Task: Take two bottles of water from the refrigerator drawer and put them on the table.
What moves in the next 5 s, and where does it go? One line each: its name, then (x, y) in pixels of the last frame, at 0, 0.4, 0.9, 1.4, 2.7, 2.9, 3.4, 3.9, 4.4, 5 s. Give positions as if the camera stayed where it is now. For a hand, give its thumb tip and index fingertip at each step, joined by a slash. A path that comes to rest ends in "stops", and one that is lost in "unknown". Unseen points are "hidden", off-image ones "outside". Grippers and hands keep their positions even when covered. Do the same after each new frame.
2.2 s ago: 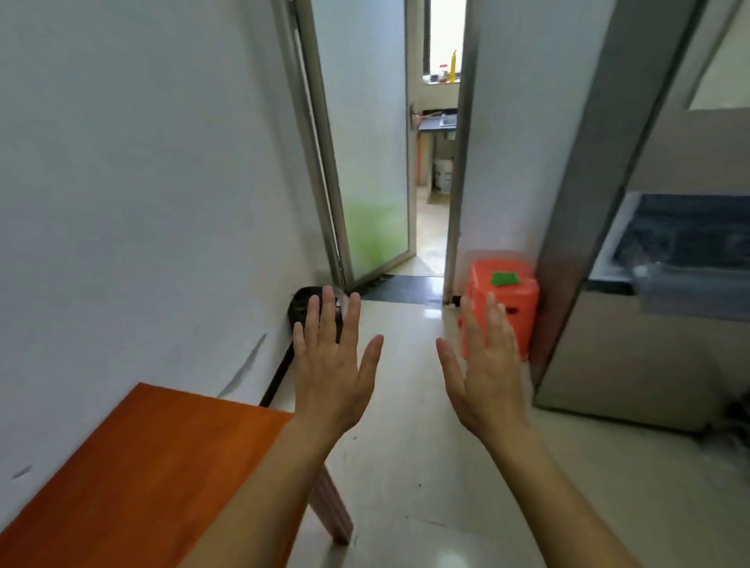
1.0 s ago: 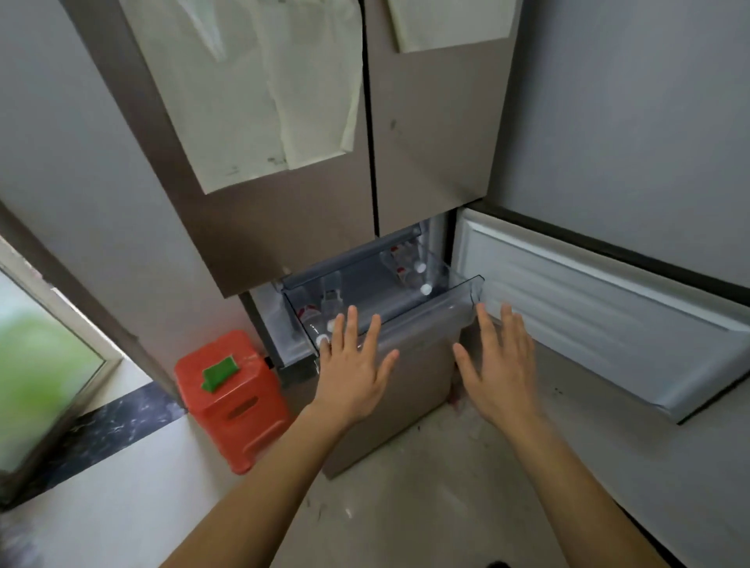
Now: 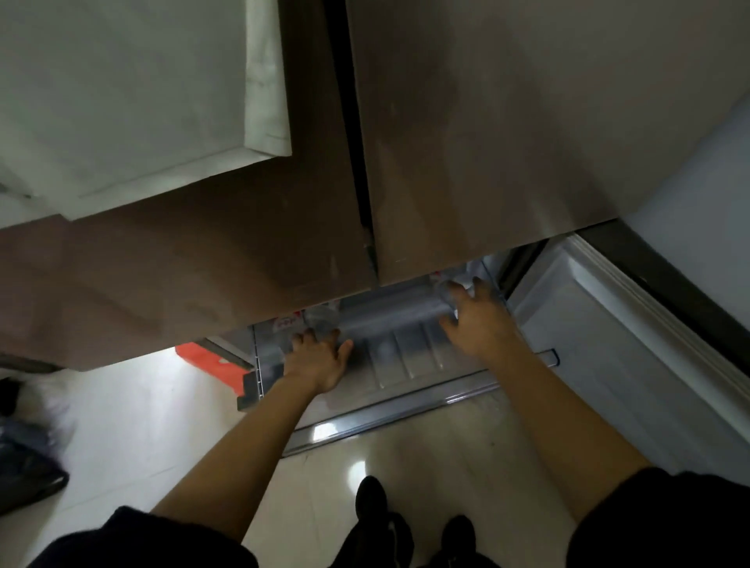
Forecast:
clear water bottle with red label: (322, 317) (322, 317) (332, 322) (315, 343) (342, 351) (342, 351) (298, 430) hidden hidden hidden
clear water bottle with red label: (451, 285) (427, 301) (396, 323) (384, 327) (402, 342) (403, 341) (359, 400) hidden hidden hidden
left hand: (347, 342)/(336, 325) (361, 352)/(344, 337) (357, 364)/(350, 353) (324, 388)/(316, 371) (367, 362)/(335, 329) (365, 369)/(333, 339) (336, 435)/(274, 401) outside unknown
right hand: (442, 316)/(447, 282) (447, 300)/(442, 280) (420, 319)/(419, 313) (388, 386)/(384, 357) (387, 353)/(412, 317) (388, 355)/(411, 312) (349, 427)/(361, 334) outside unknown

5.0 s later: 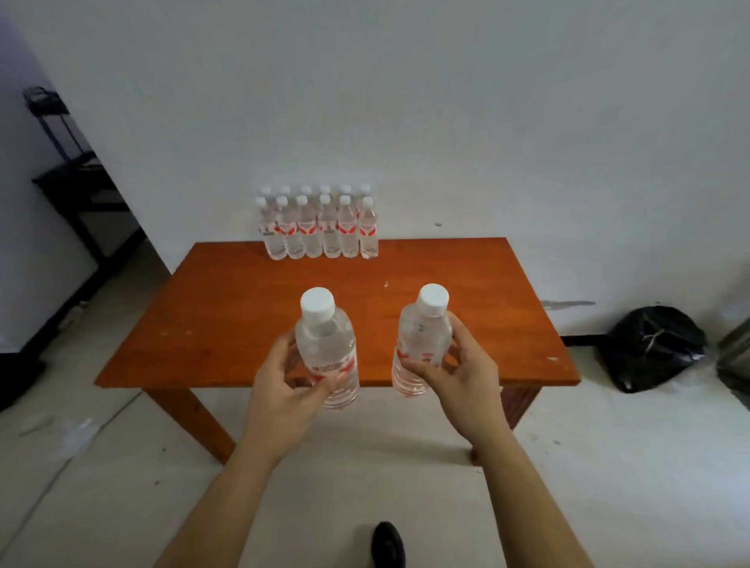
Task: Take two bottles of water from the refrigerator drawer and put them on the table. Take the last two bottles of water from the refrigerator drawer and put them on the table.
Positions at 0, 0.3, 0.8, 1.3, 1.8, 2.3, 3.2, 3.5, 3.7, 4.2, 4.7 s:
clear water bottle with red label: (328, 350) (301, 233) (263, 218) (263, 234) (261, 223) (256, 199) hidden hidden hidden hidden hidden
clear water bottle with red label: (422, 341) (366, 231) (300, 212) (279, 216) (277, 217) (278, 203) hidden hidden hidden hidden hidden
left hand: (346, 377)/(316, 324) (314, 255)/(290, 224) (275, 233)/(255, 214) (269, 246)/(263, 231) (270, 232)/(262, 223) (288, 203)/(285, 189) outside outside unknown
right hand: (405, 363)/(433, 310) (355, 255)/(376, 222) (297, 238)/(316, 215) (278, 239)/(298, 225) (275, 240)/(296, 224) (321, 224)/(334, 210) outside unknown

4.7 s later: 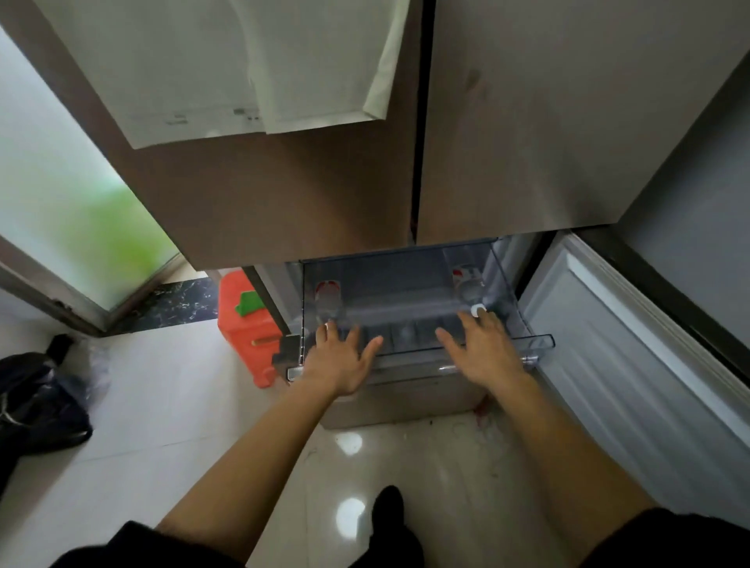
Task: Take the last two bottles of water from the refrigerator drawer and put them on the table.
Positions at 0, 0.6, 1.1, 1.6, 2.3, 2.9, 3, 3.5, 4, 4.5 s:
clear water bottle with red label: (328, 299) (328, 299) (336, 300) (337, 288) (352, 325) (299, 336) (257, 377) outside hidden hidden
clear water bottle with red label: (469, 287) (469, 287) (451, 293) (452, 283) (436, 318) (386, 315) (359, 348) outside hidden hidden
left hand: (376, 340)/(355, 322) (362, 331)/(343, 325) (366, 341)/(355, 325) (358, 320)/(341, 307) (374, 342)/(339, 312) (333, 342)/(278, 302) (297, 379)/(232, 340) outside unknown
right hand: (440, 330)/(461, 312) (452, 321)/(461, 308) (430, 338)/(439, 317) (432, 317)/(440, 298) (418, 336)/(448, 303) (371, 341)/(389, 280) (347, 369)/(361, 299) outside unknown

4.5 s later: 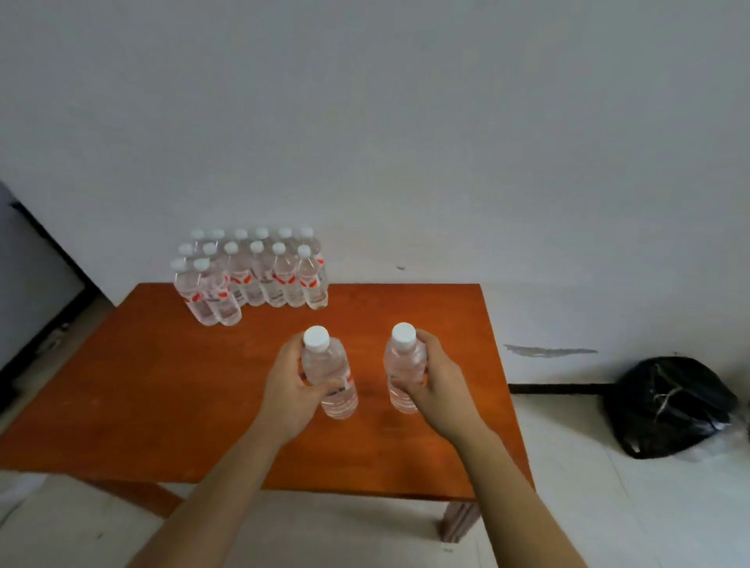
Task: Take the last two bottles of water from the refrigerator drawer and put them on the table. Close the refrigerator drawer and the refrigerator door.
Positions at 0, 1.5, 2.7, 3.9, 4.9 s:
clear water bottle with red label: (329, 374) (227, 273) (193, 264) hidden hidden
clear water bottle with red label: (405, 369) (234, 260) (210, 258) hidden hidden
left hand: (342, 381)/(321, 337) (233, 287)/(227, 264) (267, 251)/(271, 223) unknown
right hand: (393, 379)/(408, 329) (253, 292)/(262, 268) (319, 277)/(348, 256) unknown

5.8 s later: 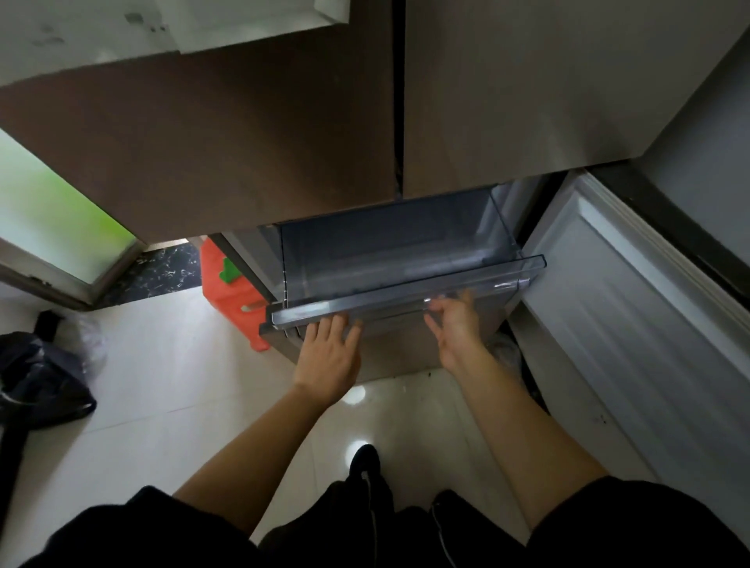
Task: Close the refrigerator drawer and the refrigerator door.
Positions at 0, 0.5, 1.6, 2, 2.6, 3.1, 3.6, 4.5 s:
clear plastic refrigerator drawer: (401, 267) (392, 239) (367, 219) (367, 219) (367, 219) (367, 219) (367, 219) hidden
refrigerator door with white lining: (650, 322) (650, 322) (720, 410) (646, 360) (602, 375) (457, 360) (402, 304) (406, 257)
left hand: (351, 355)/(355, 322) (330, 299)/(329, 255) (609, 298)/(619, 248) outside outside outside/(393, 558) (143, 374)/(197, 395) (236, 288)/(174, 246)
right hand: (432, 315)/(457, 290) (417, 272)/(430, 243) outside outside outside (446, 523)/(501, 459) (307, 360)/(354, 319) (320, 252)/(351, 200)

